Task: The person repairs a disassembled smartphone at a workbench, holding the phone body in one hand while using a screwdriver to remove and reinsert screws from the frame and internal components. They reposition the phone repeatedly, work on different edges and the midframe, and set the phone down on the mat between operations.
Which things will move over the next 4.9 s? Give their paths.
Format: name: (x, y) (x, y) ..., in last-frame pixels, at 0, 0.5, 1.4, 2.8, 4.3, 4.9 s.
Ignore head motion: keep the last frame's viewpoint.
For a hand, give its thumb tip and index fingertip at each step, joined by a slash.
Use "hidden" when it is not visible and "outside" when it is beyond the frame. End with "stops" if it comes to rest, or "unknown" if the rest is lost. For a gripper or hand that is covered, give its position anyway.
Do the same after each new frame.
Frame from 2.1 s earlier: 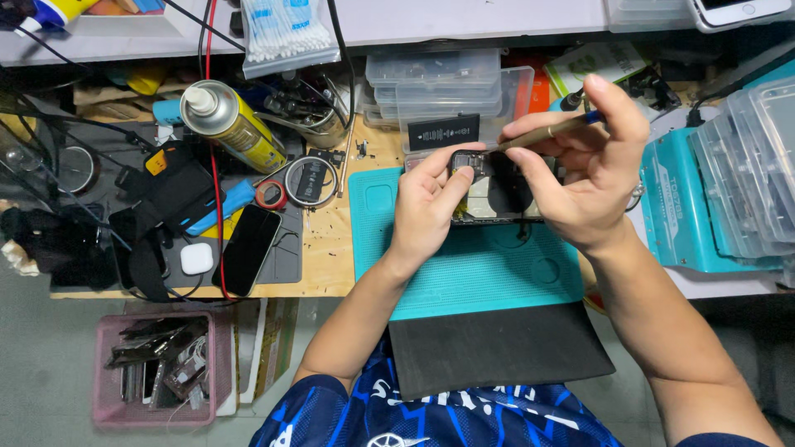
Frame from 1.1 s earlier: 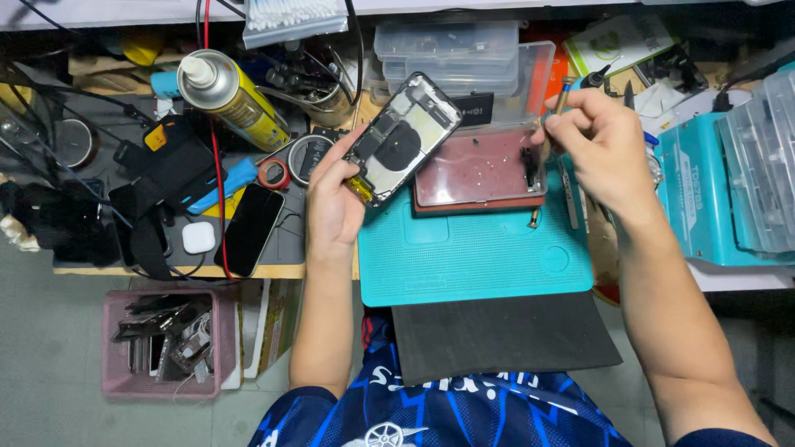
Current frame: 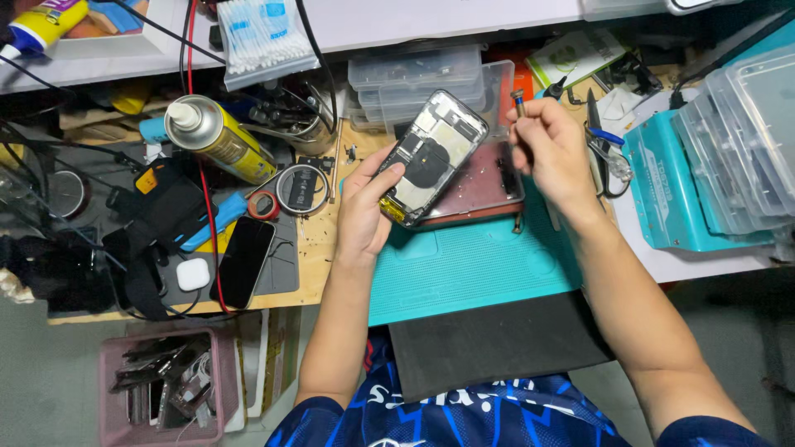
opened smartphone body: (430, 159) (449, 174) (411, 174) (385, 177) (402, 160) (384, 165)
bronze precision screwdriver with blue band: (522, 122) (547, 160) (583, 155) (444, 203) stops
left hand: (397, 167)/(403, 143) (407, 167)/(407, 144) (408, 159)/(410, 151) (373, 167)/(379, 156) (393, 158)/(403, 137) (374, 160)/(383, 139)
right hand: (518, 119)/(508, 120) (512, 160)/(512, 164) (565, 132)/(548, 146) (447, 158)/(459, 153) (562, 174)/(569, 167) (482, 173)/(487, 166)

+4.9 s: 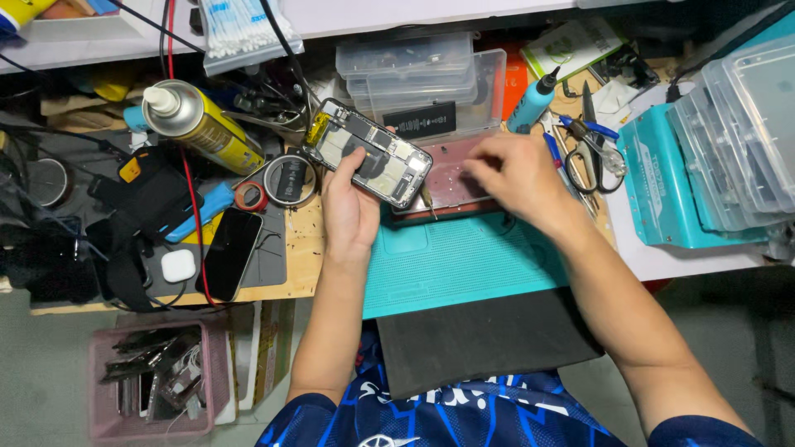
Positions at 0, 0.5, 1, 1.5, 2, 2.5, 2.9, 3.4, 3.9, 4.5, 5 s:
opened smartphone body: (369, 154) (360, 158) (363, 156) (364, 165) (378, 166) (382, 173) (380, 172) (410, 151) (415, 147) stops
bronze precision screwdriver with blue band: (426, 196) (464, 161) (514, 116) (503, 128) (474, 140) (483, 134) (479, 137) (486, 122) (479, 127) (497, 126) (498, 126)
left hand: (357, 149)/(368, 127) (348, 155)/(357, 137) (353, 152)/(362, 129) (365, 162)/(355, 139) (375, 170)/(359, 136) (377, 175)/(368, 136) (380, 175)/(386, 159) (437, 172)/(432, 156) (444, 169)/(437, 156) stops
right hand: (469, 163)/(475, 157) (419, 180)/(435, 178) (508, 119)/(515, 120) (499, 138)/(501, 126) (472, 151)/(479, 139) (481, 146)/(488, 134) (476, 150)/(482, 138) (499, 124)/(507, 105) (492, 130)/(500, 111) (503, 130)/(511, 111) (502, 130)/(510, 112)

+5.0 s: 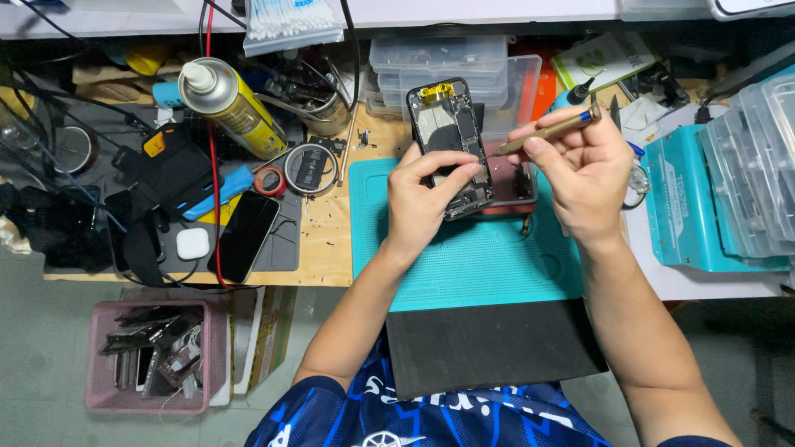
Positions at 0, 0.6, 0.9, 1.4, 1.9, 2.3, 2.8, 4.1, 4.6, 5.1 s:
opened smartphone body: (450, 148) (459, 150) (458, 150) (477, 151) (535, 126) (518, 136) (483, 157) (479, 160) (479, 157) (476, 154)
bronze precision screwdriver with blue band: (543, 133) (520, 154) (514, 159) (538, 143) (577, 125) (562, 137) (533, 155) (552, 143) stops
left hand: (473, 171)/(470, 157) (479, 173)/(477, 159) (479, 171)/(475, 160) (496, 163)/(494, 155) (496, 163)/(495, 155) (466, 175)/(465, 162) (484, 175)/(491, 138) (475, 185)/(471, 141) (489, 184)/(484, 170) (488, 181)/(481, 173)
right hand: (534, 139)/(544, 122) (497, 163)/(506, 160) (488, 163)/(497, 168) (514, 144)/(516, 147) (551, 132)/(550, 140) (540, 136)/(539, 149) (510, 156)/(510, 154) (534, 146)/(533, 140) (546, 142)/(542, 138) (543, 146)/(541, 141)

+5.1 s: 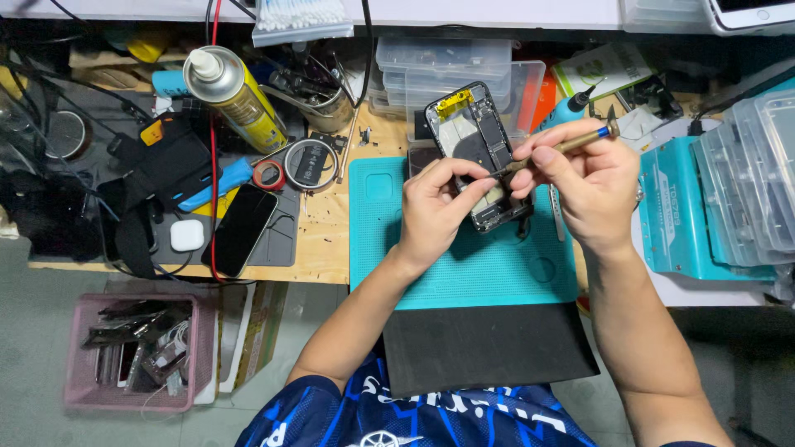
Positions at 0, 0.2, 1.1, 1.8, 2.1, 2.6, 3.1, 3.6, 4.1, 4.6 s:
opened smartphone body: (478, 155) (475, 155) (470, 149) (456, 145) (453, 149) (464, 150) stops
bronze precision screwdriver with blue band: (556, 149) (555, 151) (548, 151) (577, 126) (569, 130) (550, 126) stops
left hand: (489, 182)/(482, 174) (487, 182)/(482, 173) (485, 172)/(479, 165) (461, 154)/(418, 105) (461, 145)/(459, 126) (468, 148)/(470, 139) (469, 145)/(474, 133) stops
right hand: (545, 149)/(543, 145) (543, 151)/(543, 145) (525, 151)/(530, 144) (562, 128)/(587, 115) (557, 132)/(587, 122) (532, 128)/(576, 95) (525, 130)/(564, 94) stops

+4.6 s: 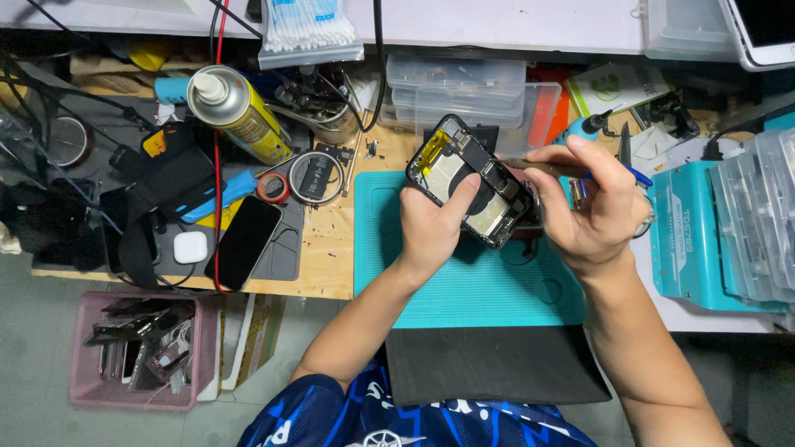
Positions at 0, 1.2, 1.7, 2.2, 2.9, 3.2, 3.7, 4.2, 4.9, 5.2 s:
opened smartphone body: (470, 180) (463, 181) (457, 179) (443, 177) (465, 189) (472, 174) (457, 167) (469, 171) stops
bronze precision screwdriver with blue band: (559, 169) (543, 159) (535, 159) (514, 168) (531, 190) (523, 181) (517, 176) (535, 182) (533, 186) (526, 186)
left hand: (475, 177)/(483, 161) (469, 180)/(477, 163) (463, 178)/(469, 164) (451, 171)/(446, 136) (460, 194)/(474, 154) (460, 187)/(477, 140) (449, 174)/(461, 132) (475, 175)/(476, 139) (478, 175)/(478, 160) (473, 176)/(473, 173)
right hand: (531, 166)/(577, 137) (533, 161)/(576, 119) (532, 156)/(563, 119) (520, 174)/(527, 167) (514, 186)/(517, 172) (516, 173)/(519, 166) (491, 176)/(503, 153) (515, 176)/(529, 164) (526, 187)/(526, 174) (523, 195)/(519, 181)

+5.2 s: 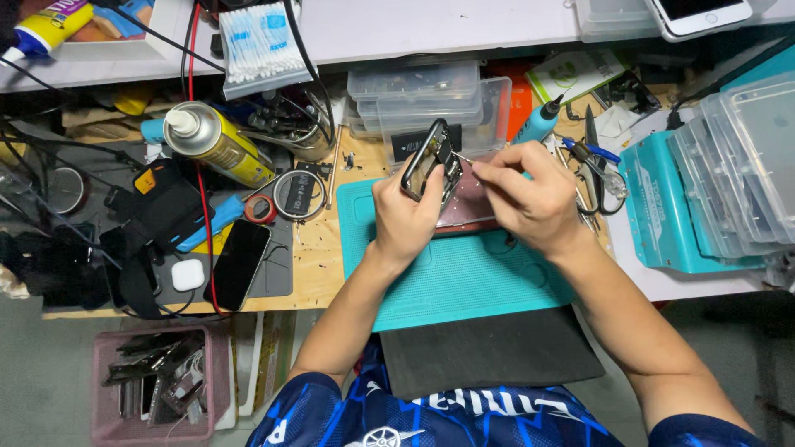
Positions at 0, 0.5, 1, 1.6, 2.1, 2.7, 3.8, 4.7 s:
opened smartphone body: (431, 164) (430, 172) (429, 167) (434, 180) (442, 195) (443, 200) stops
bronze precision screwdriver with blue band: (487, 171) (486, 175) (483, 174) (503, 159) (503, 163) (504, 160) (496, 156) (498, 147)
left hand: (438, 169)/(439, 166) (437, 171)/(440, 168) (435, 173)/(433, 150) (437, 166)/(436, 149) (455, 179)/(454, 163) (457, 185)/(456, 168) (453, 174)/(448, 163) (447, 167)/(455, 152)
right hand: (487, 181)/(479, 167) (487, 183)/(478, 170) (476, 177)/(474, 166) (473, 178)/(472, 170) (470, 178)/(471, 171) (476, 174)/(476, 167) (468, 169)/(467, 161) (485, 163)/(471, 157)

